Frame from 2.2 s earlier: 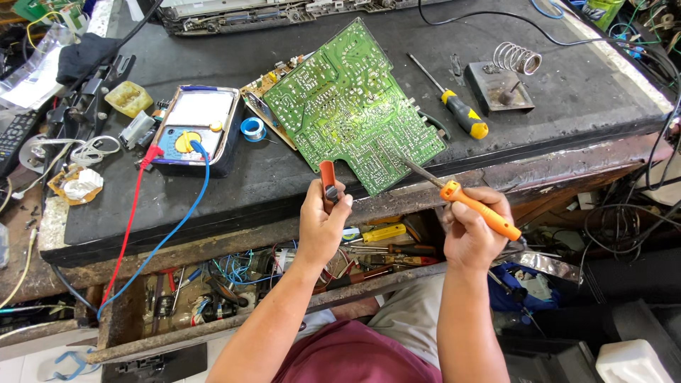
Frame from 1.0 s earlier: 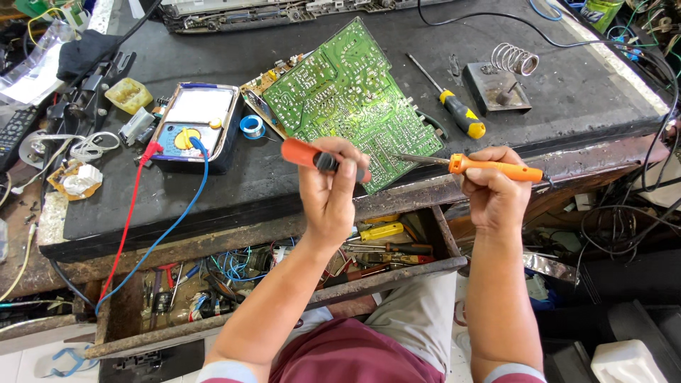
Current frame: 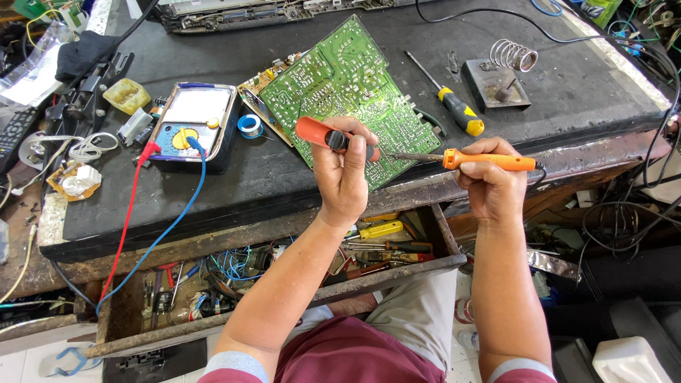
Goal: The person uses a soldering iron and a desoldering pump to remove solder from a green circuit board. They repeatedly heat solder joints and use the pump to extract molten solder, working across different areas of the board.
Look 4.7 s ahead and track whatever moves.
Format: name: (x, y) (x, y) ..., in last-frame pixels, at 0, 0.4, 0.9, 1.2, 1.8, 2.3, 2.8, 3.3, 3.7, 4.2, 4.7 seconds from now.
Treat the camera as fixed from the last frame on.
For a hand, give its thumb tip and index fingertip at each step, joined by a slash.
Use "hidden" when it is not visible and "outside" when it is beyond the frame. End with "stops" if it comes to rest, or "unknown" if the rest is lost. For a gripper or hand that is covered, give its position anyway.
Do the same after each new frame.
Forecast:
orange-handled soldering iron: (459, 160) (459, 159) (459, 160) (486, 166) (471, 166) (469, 171) (467, 172) (465, 171) (448, 167) (443, 164) (443, 163)
red and black desoldering pump: (336, 139) (339, 139) (344, 140) (347, 165) (320, 193) (323, 196) (323, 196) (323, 196) (323, 197) (324, 198) (313, 192)
left hand: (362, 139)/(365, 137) (366, 137)/(370, 135) (369, 137)/(373, 134) (377, 166)/(380, 158) (325, 200)/(337, 206) (338, 199)/(335, 196) (337, 200)/(334, 196) (337, 200)/(335, 197) (337, 200)/(335, 197) (339, 203)/(337, 198) (336, 193)/(342, 189)
right hand: (465, 166)/(470, 154) (466, 167)/(471, 155) (465, 169)/(471, 155) (492, 176)/(499, 164) (478, 172)/(483, 161) (476, 178)/(482, 167) (475, 180)/(481, 168) (472, 180)/(479, 170) (453, 176)/(461, 166) (444, 173)/(453, 162) (444, 172)/(454, 160)

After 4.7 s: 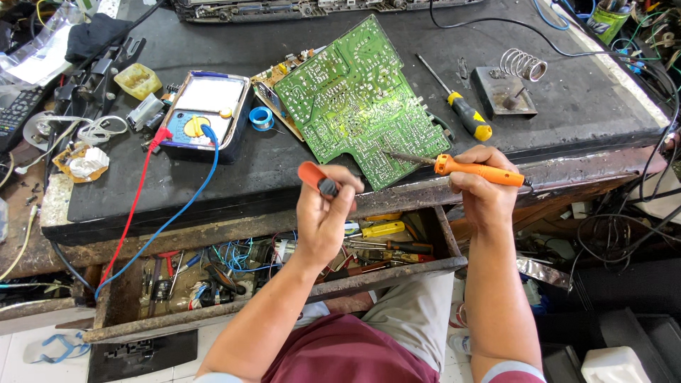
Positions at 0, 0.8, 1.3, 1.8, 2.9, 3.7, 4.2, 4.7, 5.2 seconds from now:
orange-handled soldering iron: (451, 166) (451, 161) (451, 160) (473, 167) (450, 162) (450, 153) (468, 164) (452, 165) (448, 163)
red and black desoldering pump: (327, 186) (336, 130) (342, 128) (344, 165) (320, 148) (339, 129) (355, 157) (328, 197) (317, 157)
left hand: (349, 188)/(355, 185) (362, 128)/(364, 125) (367, 125)/(368, 122) (379, 162)/(388, 146) (345, 148)/(347, 147) (366, 126)/(366, 127) (380, 162)/(383, 154) (332, 201)/(345, 210) (341, 157)/(349, 153)
right hand: (452, 174)/(462, 163) (454, 170)/(465, 157) (454, 170)/(465, 156) (477, 175)/(488, 165) (453, 170)/(463, 159) (455, 163)/(462, 148) (473, 174)/(481, 159) (455, 173)/(463, 161) (450, 171)/(460, 158)

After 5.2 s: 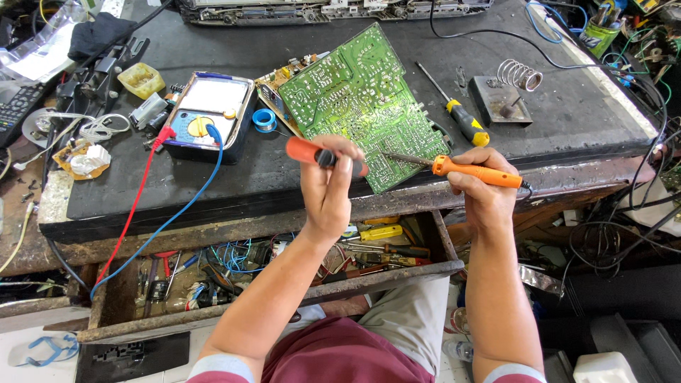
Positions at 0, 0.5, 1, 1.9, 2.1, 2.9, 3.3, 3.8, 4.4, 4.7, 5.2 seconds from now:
orange-handled soldering iron: (448, 167) (448, 168) (472, 172) (447, 167) (447, 166) (447, 162) (448, 156) (470, 159) (453, 170) (447, 163) (445, 161)
red and black desoldering pump: (325, 157) (341, 139) (379, 154) (332, 188) (331, 187) (331, 139) (337, 132) (363, 145) (334, 189) (325, 170) (327, 139)
left hand: (348, 157)/(356, 154) (365, 136)/(369, 136) (403, 151)/(408, 144) (348, 195)/(346, 184) (346, 192)/(346, 181) (356, 138)/(354, 131) (359, 131)/(358, 125) (384, 149)/(391, 142) (339, 197)/(352, 201) (344, 170)/(352, 167) (354, 136)/(352, 134)
right hand: (450, 175)/(460, 163) (448, 176)/(458, 160) (472, 181)/(484, 167) (448, 175)/(459, 164) (449, 174)/(458, 163) (449, 172)/(458, 157) (452, 166)/(460, 151) (471, 165)/(479, 153) (454, 177)/(464, 166) (450, 170)/(458, 159) (447, 168)/(456, 155)

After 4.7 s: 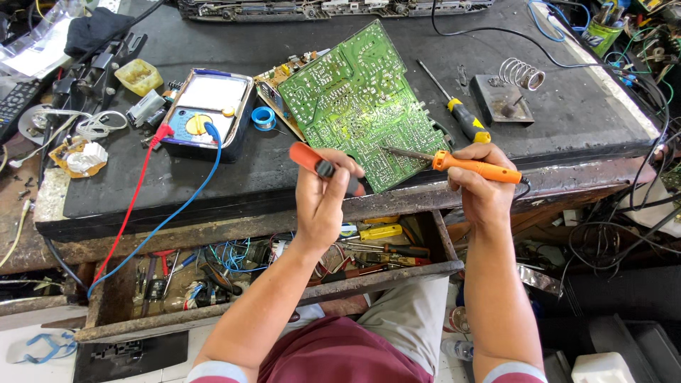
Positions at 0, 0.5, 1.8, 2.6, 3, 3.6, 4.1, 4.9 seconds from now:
orange-handled soldering iron: (448, 162) (446, 160) (433, 175) (413, 174) (426, 162) (450, 149) stops
red and black desoldering pump: (326, 169) (328, 138) (332, 131) (336, 137) (328, 133) (335, 125) (337, 127) (353, 131)
left hand: (345, 170)/(352, 167) (355, 135)/(354, 133) (358, 127)/(356, 127) (360, 133)/(357, 130) (352, 127)/(353, 125) (359, 122)/(357, 115) (362, 123)/(361, 119) (377, 130)/(382, 129)
right hand: (451, 170)/(460, 158) (448, 167)/(458, 155) (426, 185)/(436, 173) (412, 186)/(403, 181) (424, 174)/(428, 161) (454, 157)/(459, 143) stops

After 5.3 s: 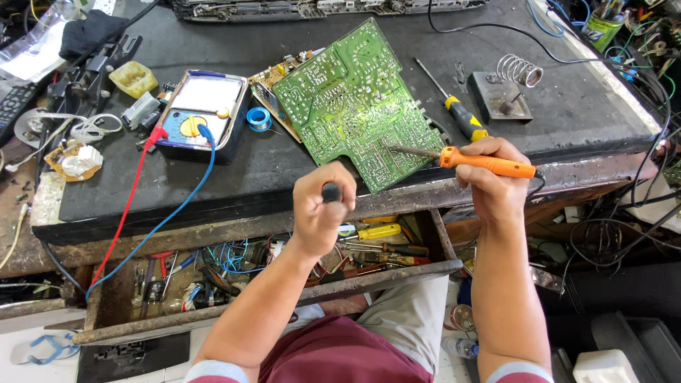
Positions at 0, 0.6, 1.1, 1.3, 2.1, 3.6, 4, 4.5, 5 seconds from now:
orange-handled soldering iron: (456, 159) (445, 155) (444, 154) (443, 152) (443, 150) (452, 164) (464, 194) (455, 196) (458, 187)
red and black desoldering pump: (331, 193) (332, 179) (321, 152) (324, 135) (339, 125) (328, 193) (326, 197) (326, 197) (326, 188)
left hand: (345, 191)/(353, 202) (333, 185)/(350, 198) (346, 152)/(348, 146) (351, 135)/(349, 130) (361, 121)/(364, 119) (343, 198)/(339, 194) (342, 201)/(336, 194) (341, 201)/(336, 196) (349, 189)/(357, 186)
right hand: (458, 168)/(468, 153) (448, 164)/(455, 149) (447, 163)/(455, 146) (447, 164)/(455, 147) (447, 163)/(454, 146) (453, 170)/(464, 159) (467, 201)/(474, 190) (457, 203)/(467, 191) (465, 195)/(470, 182)

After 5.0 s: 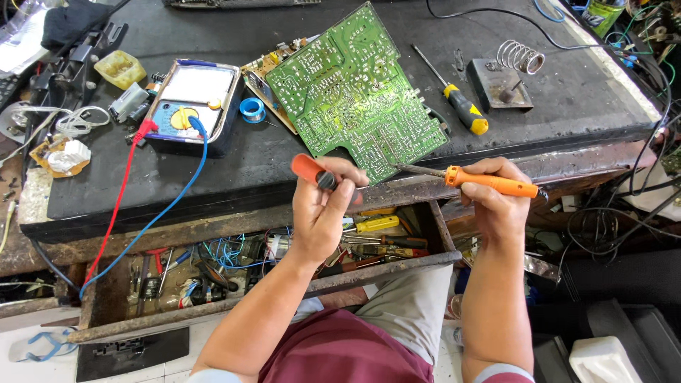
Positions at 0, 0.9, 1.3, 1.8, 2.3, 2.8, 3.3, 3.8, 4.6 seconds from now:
orange-handled soldering iron: (460, 178) (461, 167) (461, 167) (476, 176) (466, 172) (461, 170) (459, 168) (458, 166) (473, 162)
red and black desoldering pump: (326, 180) (349, 143) (354, 142) (358, 176) (337, 180) (334, 176) (345, 152) (348, 149) (381, 160)
left hand: (350, 181)/(357, 177) (375, 141)/(376, 139) (379, 142)/(381, 141) (384, 188)/(381, 185) (338, 188)/(354, 193) (361, 179)/(360, 174) (372, 150)/(371, 146) (376, 144)/(372, 142) (409, 157)/(408, 150)
right hand: (466, 186)/(472, 172) (467, 176)/(472, 160) (467, 176)/(472, 160) (482, 188)/(490, 172) (470, 181)/(478, 167) (465, 179)/(472, 166) (463, 177)/(468, 162) (464, 173)/(469, 158) (478, 171)/(483, 155)

